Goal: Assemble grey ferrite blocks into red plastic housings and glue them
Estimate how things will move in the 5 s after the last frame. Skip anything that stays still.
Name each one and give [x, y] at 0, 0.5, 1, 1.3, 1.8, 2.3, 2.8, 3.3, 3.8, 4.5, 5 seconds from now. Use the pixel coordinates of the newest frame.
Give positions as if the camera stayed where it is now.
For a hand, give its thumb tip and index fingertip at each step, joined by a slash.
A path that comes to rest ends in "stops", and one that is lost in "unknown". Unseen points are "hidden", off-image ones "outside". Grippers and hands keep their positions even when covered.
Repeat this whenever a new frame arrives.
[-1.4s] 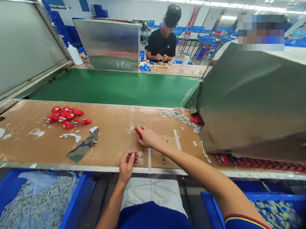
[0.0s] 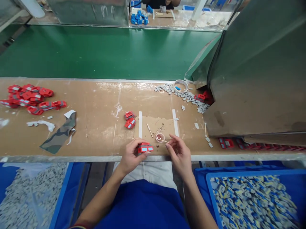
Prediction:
red plastic housing: [145, 148] [147, 149] [148, 150] [148, 150] [148, 151] [147, 149] [147, 147] [146, 155] [147, 155] [148, 158] [147, 163]
thin wooden glue stick: [163, 141] [163, 136] [160, 146] [154, 147] [157, 147] [164, 140] stops
small grey ferrite block: hidden hidden hidden hidden hidden hidden hidden [168, 150] [152, 153] [153, 158] [150, 161]
left hand: [150, 151]/[148, 146] [150, 152]/[150, 146] [149, 152]/[151, 148] [149, 152]/[150, 148] [148, 152]/[151, 148] [148, 151]/[151, 144] [147, 150]/[150, 142] [147, 158]/[149, 149] [148, 159]/[149, 148] [149, 159]/[152, 153] [149, 164]/[154, 160]
right hand: [168, 144]/[168, 137] [169, 138]/[167, 138] [166, 147]/[165, 147] [159, 148]/[158, 149] [163, 147]/[161, 148] [174, 131]/[172, 126] [187, 101]/[184, 101] [169, 149]/[168, 146] [152, 152]/[152, 155] [153, 156]/[151, 159] [150, 163]/[155, 167]

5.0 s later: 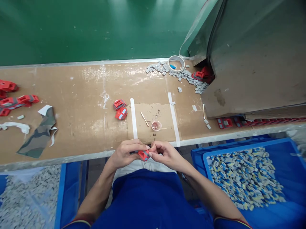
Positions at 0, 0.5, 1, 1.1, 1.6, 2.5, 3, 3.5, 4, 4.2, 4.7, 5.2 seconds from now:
red plastic housing: [144, 155] [146, 145] [144, 147] [144, 147] [144, 147] [143, 145] [214, 136] [222, 122] [220, 124] stops
red plastic housing: [121, 114] [121, 114] [121, 114] [121, 114] [121, 114] [121, 114] [121, 114] [121, 114] [121, 114] [120, 115] [124, 136] [133, 135]
left hand: [146, 156]/[151, 151] [144, 154]/[145, 146] [141, 150]/[139, 152] [141, 150]/[138, 153] [140, 151]/[137, 153] [145, 150]/[148, 141] [137, 142]/[141, 137] [135, 141]/[139, 138] [127, 122]/[130, 114] [122, 119]/[124, 109] [129, 140]/[121, 124] [138, 141]/[138, 131]
right hand: [146, 155]/[152, 158] [146, 151]/[148, 141] [143, 151]/[141, 144] [143, 152]/[142, 145] [142, 152]/[140, 144] [147, 146]/[146, 148] [216, 141]/[212, 141] [235, 125]/[230, 125] [237, 135]/[233, 133] [218, 142]/[215, 140] [161, 128]/[157, 126] [161, 126]/[161, 122]

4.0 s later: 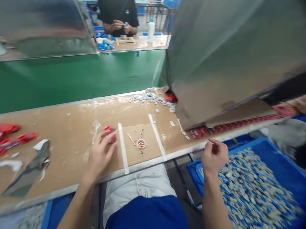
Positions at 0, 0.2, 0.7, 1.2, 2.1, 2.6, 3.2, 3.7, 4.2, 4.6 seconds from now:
red plastic housing: [111, 138] [110, 139] [112, 157] [120, 156] [127, 162] stops
thin wooden glue stick: [143, 145] [143, 145] [142, 146] [143, 144] [145, 144] [131, 159] [135, 156] [143, 146] stops
left hand: [115, 144]/[117, 137] [112, 143]/[113, 133] [115, 160]/[110, 147] [124, 160]/[126, 151] [130, 165]/[130, 157] stops
right hand: [207, 142]/[206, 140] [194, 150]/[193, 149] [144, 146]/[141, 144] [144, 144]/[145, 140] [150, 143]/[151, 146] [135, 158]/[135, 162] [140, 154]/[140, 156] [151, 130]/[150, 126] [156, 105]/[155, 107] [158, 105]/[156, 105]

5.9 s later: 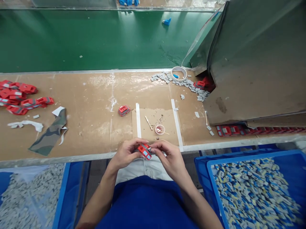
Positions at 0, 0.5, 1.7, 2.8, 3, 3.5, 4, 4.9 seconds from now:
left hand: [147, 154]/[148, 144] [145, 152]/[147, 145] [146, 151]/[150, 146] [147, 152]/[150, 147] [147, 153]/[151, 148] [147, 156]/[153, 153] [144, 155]/[144, 150] [140, 152]/[141, 153]
right hand: [151, 148]/[149, 151] [152, 149]/[147, 153] [158, 148]/[157, 153] [152, 149]/[151, 156] [153, 149]/[152, 156] [149, 152]/[152, 160] [147, 153]/[145, 145] [145, 152]/[141, 145]

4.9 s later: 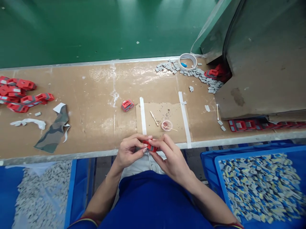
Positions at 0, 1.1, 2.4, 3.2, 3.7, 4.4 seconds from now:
red plastic housing: [150, 146] [168, 154] [233, 124] [230, 125] stops
red plastic housing: [128, 106] [128, 106] [131, 116] [137, 135] [141, 142] [151, 142]
thin wooden glue stick: [171, 128] [171, 128] [171, 128] [168, 128] [170, 125] [160, 141]
left hand: [146, 150]/[147, 151] [143, 147]/[149, 137] [134, 117]/[130, 113] [140, 139]/[138, 127] [145, 148]/[142, 136] [150, 145]/[152, 138]
right hand: [152, 150]/[147, 143] [178, 153]/[176, 158] [231, 123]/[230, 123] [169, 130]/[164, 129] [175, 126]/[172, 126] [165, 143]/[165, 145]

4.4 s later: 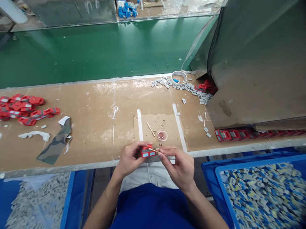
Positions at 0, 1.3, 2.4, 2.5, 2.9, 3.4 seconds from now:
thin wooden glue stick: [154, 151] [166, 137] stops
small grey ferrite block: [209, 135] [209, 135] [205, 140] [205, 139] [195, 142] [151, 152]
right hand: [159, 152]/[159, 155] [170, 137]/[169, 131] [206, 141]/[202, 139] [206, 141]/[202, 139] [194, 144]/[192, 145] [153, 151]/[152, 156]

